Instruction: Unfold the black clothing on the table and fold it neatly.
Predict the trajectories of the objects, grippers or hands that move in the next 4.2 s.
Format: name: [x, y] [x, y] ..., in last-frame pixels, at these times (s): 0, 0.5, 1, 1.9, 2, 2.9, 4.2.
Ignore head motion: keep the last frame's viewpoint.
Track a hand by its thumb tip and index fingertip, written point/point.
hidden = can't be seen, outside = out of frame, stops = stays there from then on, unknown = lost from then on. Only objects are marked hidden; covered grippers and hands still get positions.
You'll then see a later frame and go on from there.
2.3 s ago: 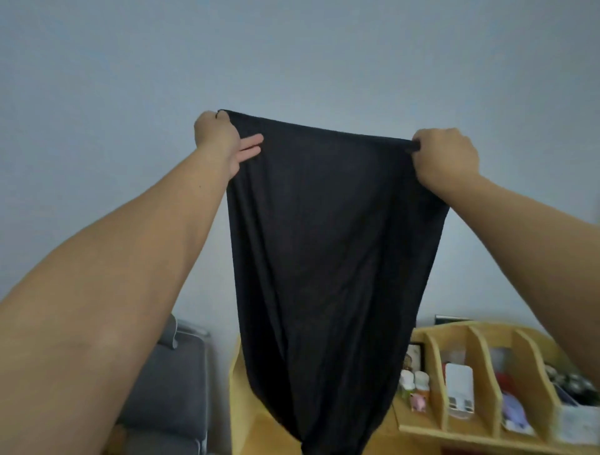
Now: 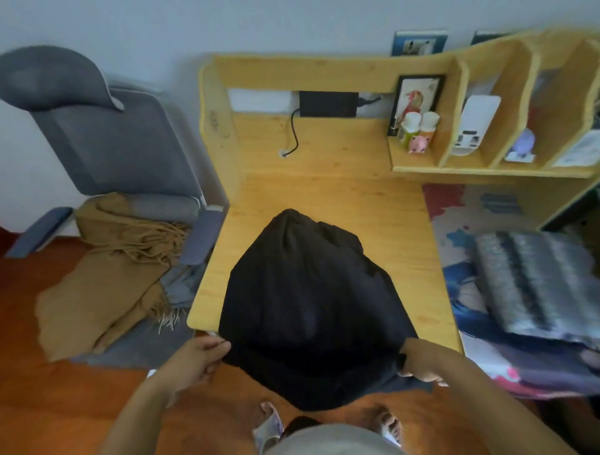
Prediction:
black garment: [311, 310] [313, 208] [307, 235] [332, 230] [369, 258] [378, 240] [353, 202]
left hand: [236, 344]/[223, 362] [134, 90]/[141, 86] [156, 199]/[175, 191] [383, 302]/[368, 252] [384, 277]/[353, 226] [253, 169]/[254, 170] [161, 60]/[172, 60]
right hand: [403, 373]/[410, 374] [476, 101]/[459, 89] [442, 273]/[468, 278] [368, 257]/[350, 241] [403, 216]/[384, 211] outside [488, 140]/[482, 133]

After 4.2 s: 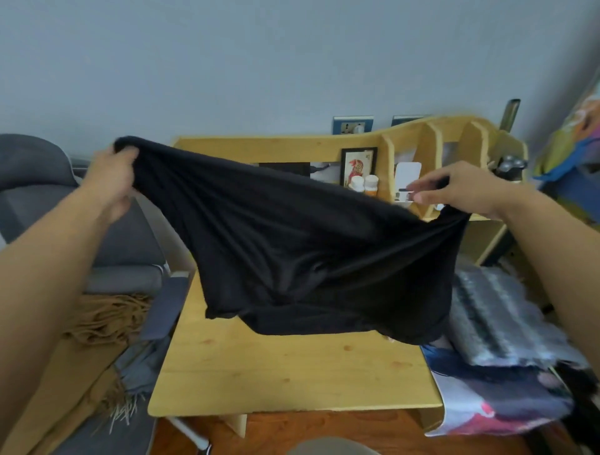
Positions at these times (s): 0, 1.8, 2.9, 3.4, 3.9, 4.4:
black garment: [314, 258] [287, 319] [271, 330] [273, 328] [272, 327] [262, 323]
left hand: [133, 149]/[143, 148] [159, 329]/[136, 321] [382, 302]/[384, 306] [358, 304]/[369, 298] [357, 308]/[363, 302] [339, 296]/[354, 296]
right hand: [413, 200]/[408, 195] [481, 232]/[461, 240] [389, 314]/[387, 289] [372, 310]/[372, 312] [370, 307]/[367, 314] [365, 270]/[355, 278]

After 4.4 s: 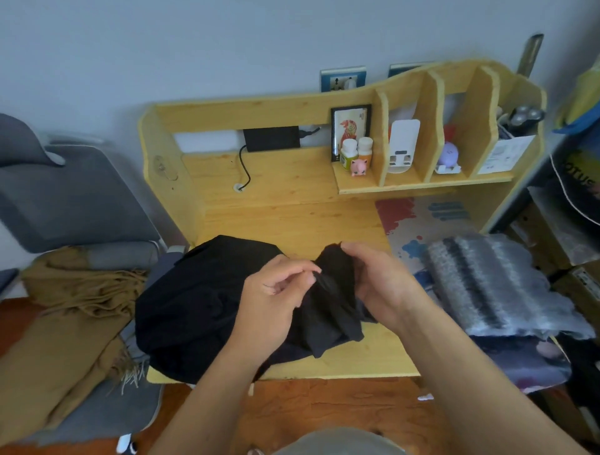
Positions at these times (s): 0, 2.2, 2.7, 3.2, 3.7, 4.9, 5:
black garment: [225, 305] [263, 293] [279, 277] [301, 243] [336, 233] [452, 227] [466, 224]
left hand: [309, 275]/[322, 274] [230, 346]/[216, 326] [152, 282]/[155, 280] [141, 286]/[130, 287] [318, 235]/[310, 196] [428, 206]/[406, 201] [446, 202]/[416, 185]
right hand: [340, 245]/[329, 254] [285, 283]/[291, 269] [398, 303]/[392, 293] [512, 137]/[513, 128] [511, 83]/[495, 38] outside outside

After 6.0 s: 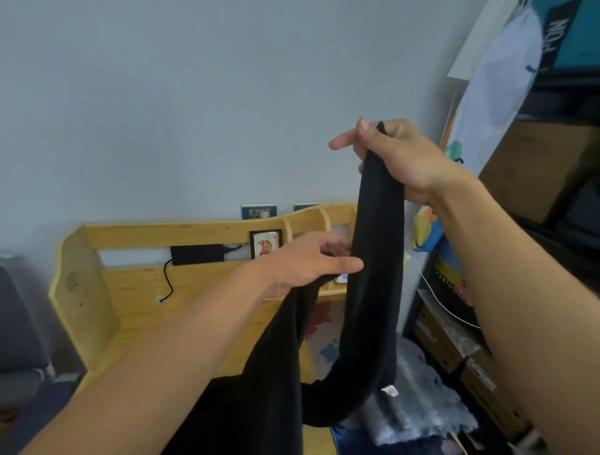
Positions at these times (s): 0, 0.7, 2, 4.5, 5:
black garment: [328, 399] [299, 330] [274, 350] [225, 411] [201, 415]
left hand: [362, 263]/[370, 255] [179, 273]/[183, 284] [229, 385]/[229, 379] outside outside
right hand: [354, 113]/[329, 144] [394, 175]/[388, 193] [351, 256]/[338, 252] [359, 368]/[356, 365] outside/[216, 428]

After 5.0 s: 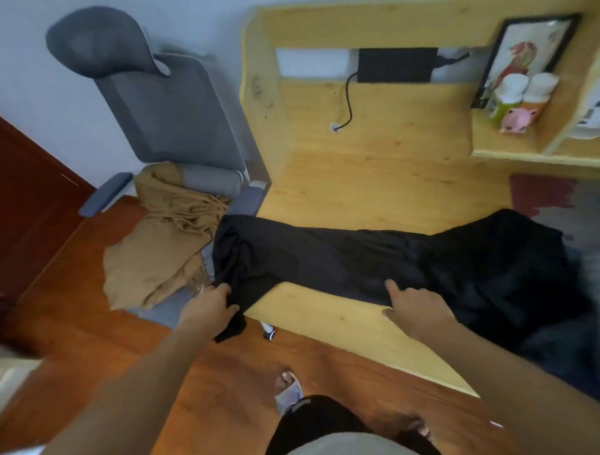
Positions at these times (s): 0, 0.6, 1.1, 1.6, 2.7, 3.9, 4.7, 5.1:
black garment: [375, 263] [318, 173] [339, 199] [385, 242] [472, 192] [394, 266] [369, 237] [320, 253]
left hand: [236, 303]/[228, 293] [92, 175]/[94, 184] [120, 105]/[119, 110] [328, 227]/[326, 232] [343, 214]/[344, 203] [361, 277]/[366, 264] [277, 118]/[255, 136] [184, 117]/[177, 141]
right hand: [384, 307]/[388, 279] [565, 160]/[582, 159] outside [534, 177]/[545, 197] unknown

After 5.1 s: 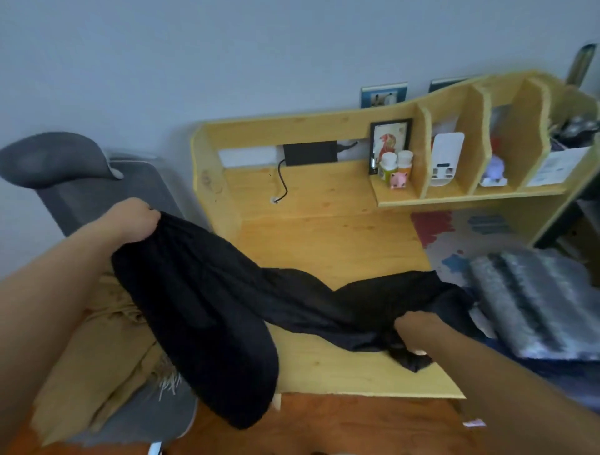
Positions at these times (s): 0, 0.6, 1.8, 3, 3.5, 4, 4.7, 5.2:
black garment: [286, 302] [347, 299] [319, 299] [300, 299] [300, 295] [335, 254] outside [520, 62]
left hand: [152, 212]/[146, 232] [220, 209]/[214, 221] [271, 289]/[282, 294] [329, 314]/[346, 317] [351, 345]/[348, 342] [427, 147]/[425, 86] unknown
right hand: [411, 339]/[406, 333] [493, 115]/[476, 147] [444, 254]/[432, 277] [342, 318]/[337, 308] [333, 322]/[330, 306] [424, 108]/[417, 115] unknown

